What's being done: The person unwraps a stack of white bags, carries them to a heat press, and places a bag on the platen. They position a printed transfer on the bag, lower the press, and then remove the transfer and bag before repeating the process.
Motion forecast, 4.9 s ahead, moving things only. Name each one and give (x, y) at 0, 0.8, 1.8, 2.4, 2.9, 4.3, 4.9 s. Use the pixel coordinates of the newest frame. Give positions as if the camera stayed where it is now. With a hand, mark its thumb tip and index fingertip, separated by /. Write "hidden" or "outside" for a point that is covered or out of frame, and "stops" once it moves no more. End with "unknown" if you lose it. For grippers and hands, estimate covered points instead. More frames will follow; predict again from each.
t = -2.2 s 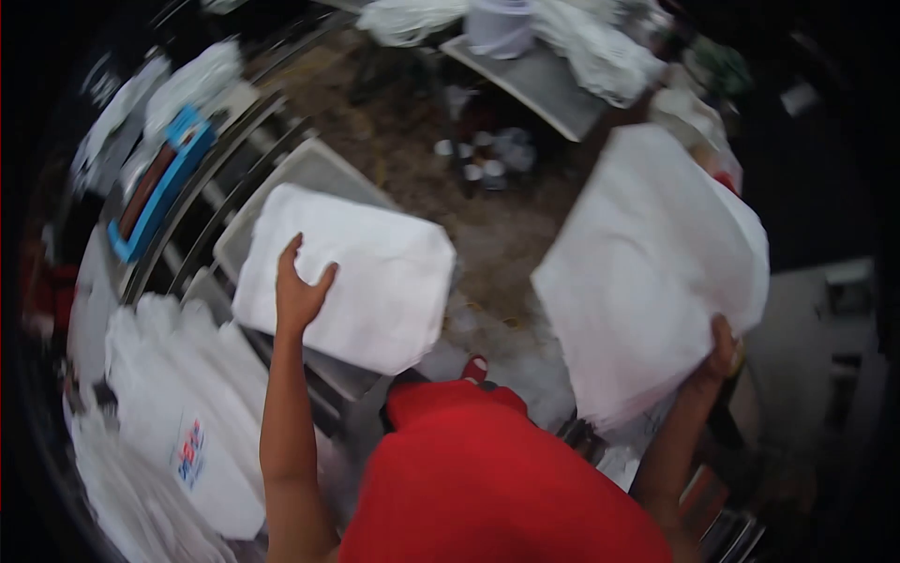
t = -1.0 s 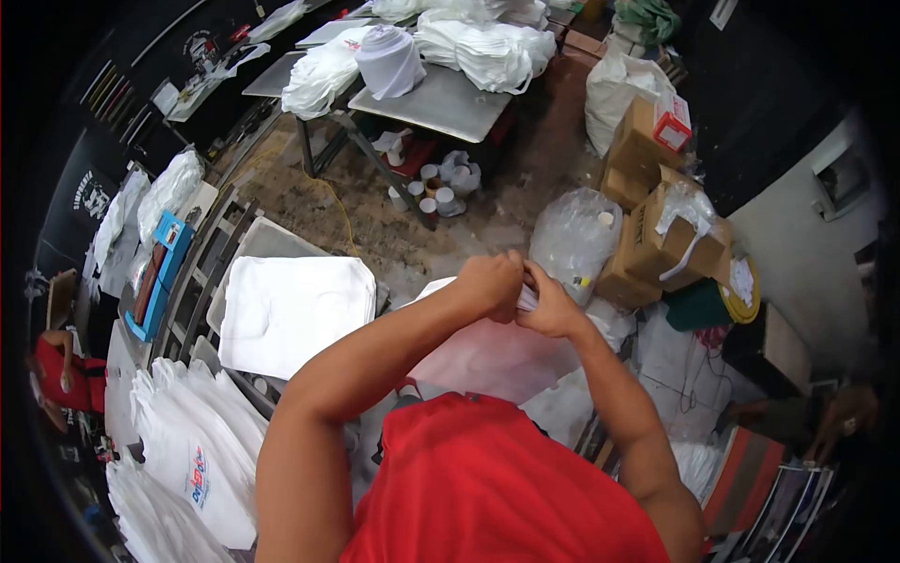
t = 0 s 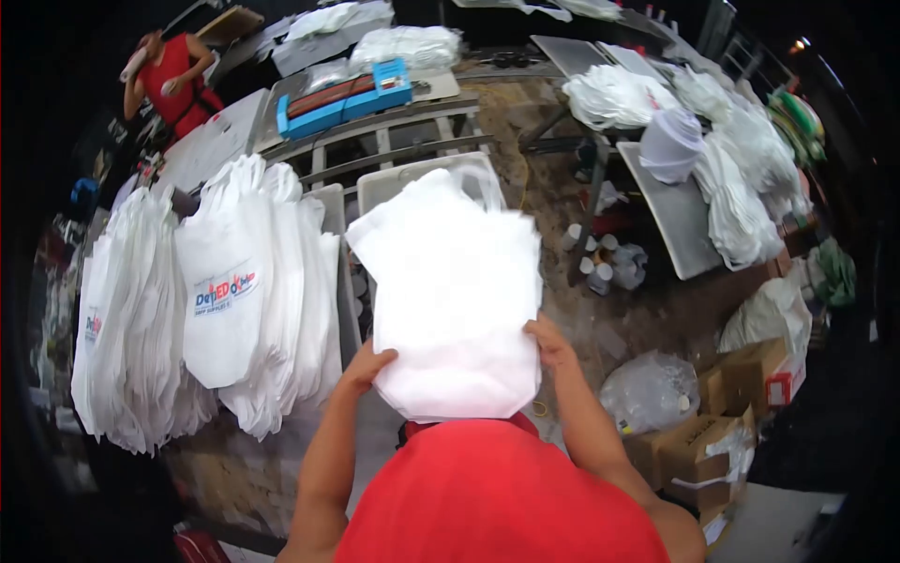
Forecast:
stack of white bags: (457, 312) (349, 433) outside outside outside outside outside
stack of white bags: (401, 211) (444, 268) (283, 488) hidden hidden hidden hidden
left hand: (398, 349)/(397, 335) (361, 542)/(318, 508) outside outside outside outside outside
right hand: (522, 320)/(516, 302) (511, 291)/(515, 291) outside outside outside outside outside

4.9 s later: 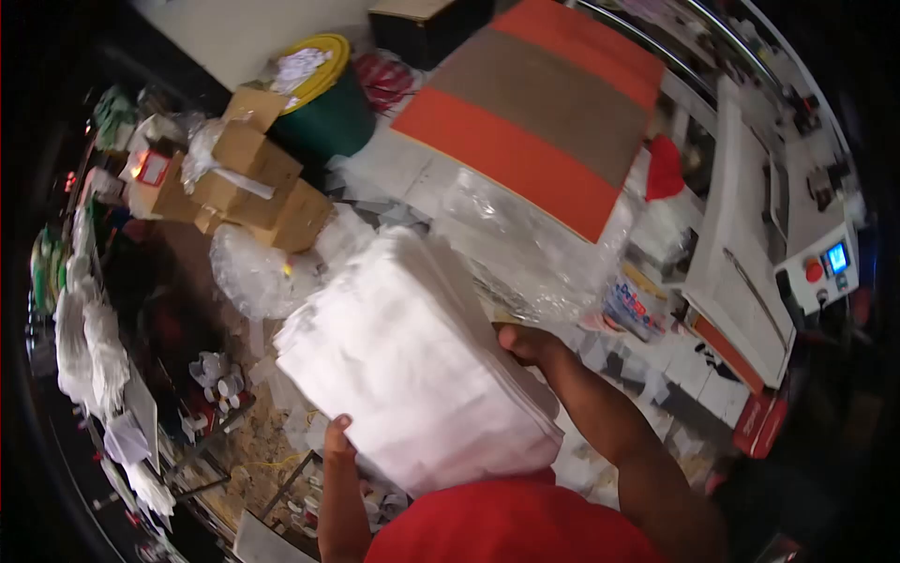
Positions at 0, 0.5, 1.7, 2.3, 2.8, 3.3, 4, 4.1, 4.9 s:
stack of white bags: (415, 366) (494, 293) (545, 269) (546, 285) (542, 273) (516, 253) (507, 258) (500, 258) (490, 237)
clear plastic-wrapped pack of bags: (520, 253) hidden hidden hidden hidden hidden (568, 294) (569, 286) (559, 293)
left hand: (346, 416)/(364, 395) (428, 317)/(445, 308) (482, 225)/(498, 227) (507, 203)/(511, 210) (484, 224)/(486, 225) (466, 211)/(476, 211) (462, 214)/(454, 215) (459, 213)/(461, 213) (452, 199)/(450, 201)
right hand: (486, 330)/(468, 339) (530, 250)/(543, 224) (606, 192)/(597, 187) (604, 204)/(603, 211) (595, 217)/(602, 216) (628, 293)/(625, 297) (555, 317)/(561, 308) (556, 317)/(557, 305) (544, 315)/(547, 309)

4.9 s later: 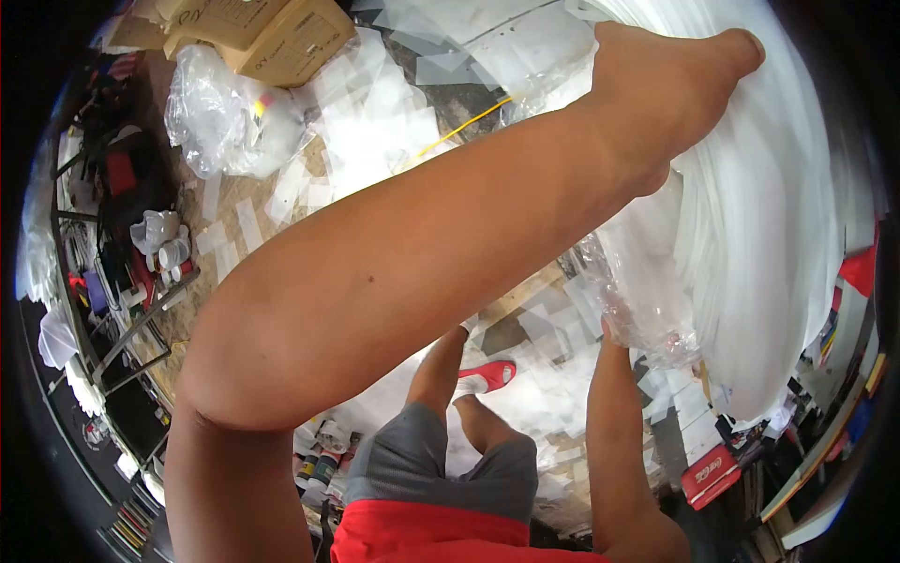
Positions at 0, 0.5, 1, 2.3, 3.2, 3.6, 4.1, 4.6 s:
stack of white bags: (766, 225) (760, 211) (749, 187) (715, 207) (655, 258) (642, 278) (648, 254) (672, 264)
clear plastic-wrapped pack of bags: (640, 274) (641, 289) (584, 115) (544, 250) (528, 150) stops
left hand: (750, 57)/(662, 53) (722, 55)/(631, 54) (715, 51)/(621, 56) (719, 50)/(664, 67) (784, 73)/(747, 83) (750, 123)/(690, 72) (760, 143)/(738, 88) (707, 279)/(646, 143)
right hand: (606, 291)/(612, 283) (482, 193)/(490, 174) (519, 132)/(528, 118) (602, 306)/(598, 307) (826, 343)/(811, 313) (794, 368)/(775, 350) (788, 369)/(765, 348) (757, 401)/(770, 409)

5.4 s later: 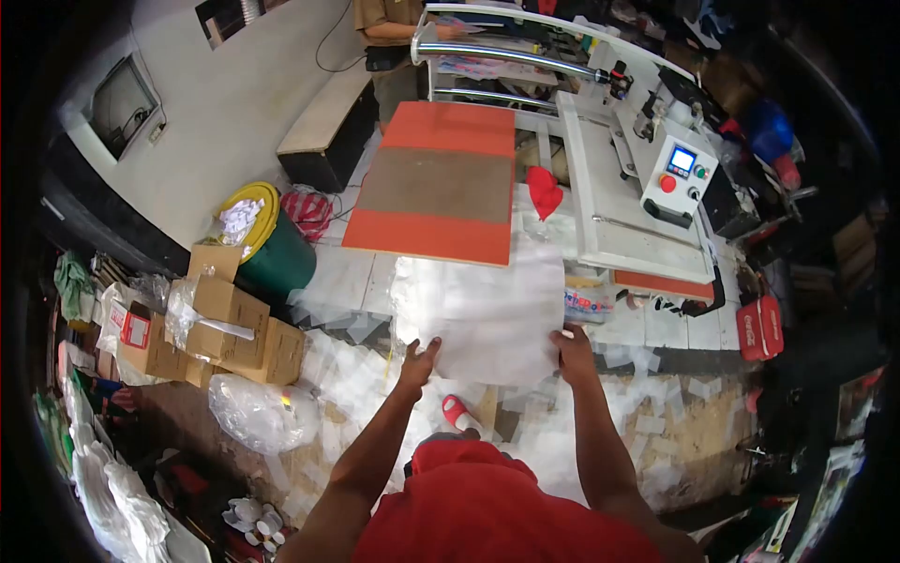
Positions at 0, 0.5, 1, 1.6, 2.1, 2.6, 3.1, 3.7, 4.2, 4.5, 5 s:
white tote bag: (478, 312) (474, 301) (436, 196) stops
left hand: (436, 340)/(412, 343) (366, 266)/(363, 238) (371, 207)/(376, 188) (372, 218)/(366, 202) (371, 218)/(366, 205) (373, 220)/(367, 208) (375, 220)/(368, 209) (346, 343)/(338, 333) (375, 427)/(367, 424) (380, 382)/(374, 378) (360, 224)/(361, 222)
right hand: (554, 331)/(558, 323) (587, 270)/(589, 261) (489, 203)/(491, 196) (482, 223)/(490, 214) (481, 224)/(493, 216) (474, 223)/(487, 216) (474, 220)/(486, 210) (586, 327)/(588, 325) (599, 314)/(603, 314) (599, 326)/(601, 320) (496, 185)/(496, 183)

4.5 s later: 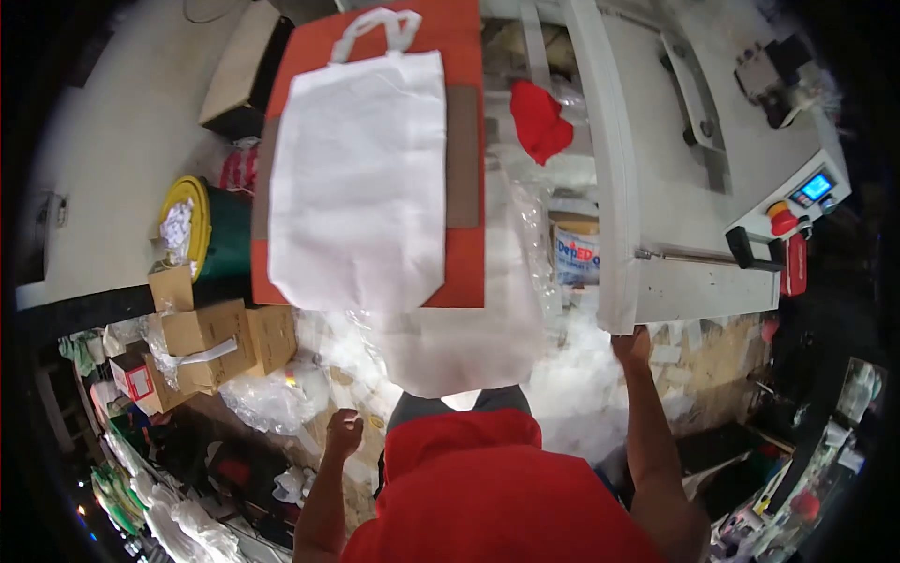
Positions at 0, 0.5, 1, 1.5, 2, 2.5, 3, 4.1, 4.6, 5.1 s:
printed logo transfer sheet: hidden (439, 220) (354, 169) (356, 161) (359, 161) (357, 161) (356, 165) (356, 165) hidden hidden
heat press head with control box: (696, 169) (696, 169) (696, 169) (696, 169) (696, 169) (696, 169) (698, 130) (440, 115) (324, 142) (324, 142)
left hand: (360, 416)/(354, 409) (253, 299)/(255, 291) (227, 241)/(222, 227) (289, 237)/(274, 203) (291, 234)/(271, 195) (292, 233)/(272, 196) (232, 323)/(216, 308) (330, 387)/(328, 383) (359, 445)/(362, 440) (441, 501)/(441, 497)
right hand: (619, 322)/(622, 313) (431, 226)/(433, 216) (388, 154)/(396, 149) (385, 216)/(395, 186) (386, 216)/(397, 185) (385, 217)/(396, 185) (756, 264)/(781, 264) (344, 272)/(367, 249) (459, 347)/(440, 324) (512, 303)/(541, 286)

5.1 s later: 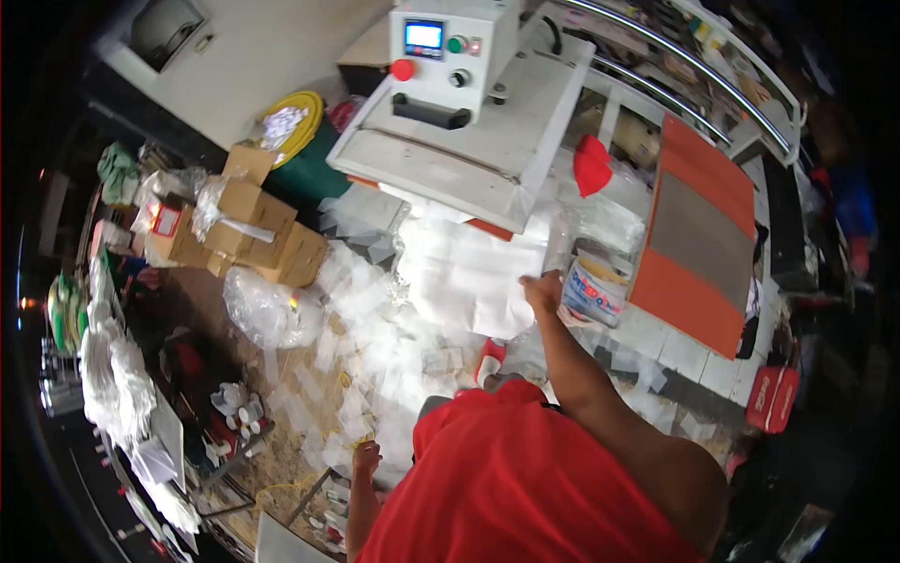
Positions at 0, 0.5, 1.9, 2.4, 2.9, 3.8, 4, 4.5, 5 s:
white tote bag: (478, 274) (515, 293) (702, 256) stops
printed logo transfer sheet: hidden hidden hidden hidden hidden hidden hidden (714, 264) (728, 248)
left hand: (378, 443)/(378, 442) (407, 435)/(404, 427) (668, 272)/(671, 248) (668, 269)/(668, 250) (531, 383)/(530, 375) (435, 447)/(431, 446) (453, 434)/(450, 430) (638, 288)/(643, 279) (696, 264)/(703, 244)
right hand: (525, 275)/(551, 273) (562, 321)/(558, 304) (745, 294)/(750, 286) (744, 292)/(748, 286) (672, 348)/(673, 349) (629, 296)/(636, 291) (622, 323)/(626, 317) (750, 277)/(751, 272) (736, 287)/(744, 276)

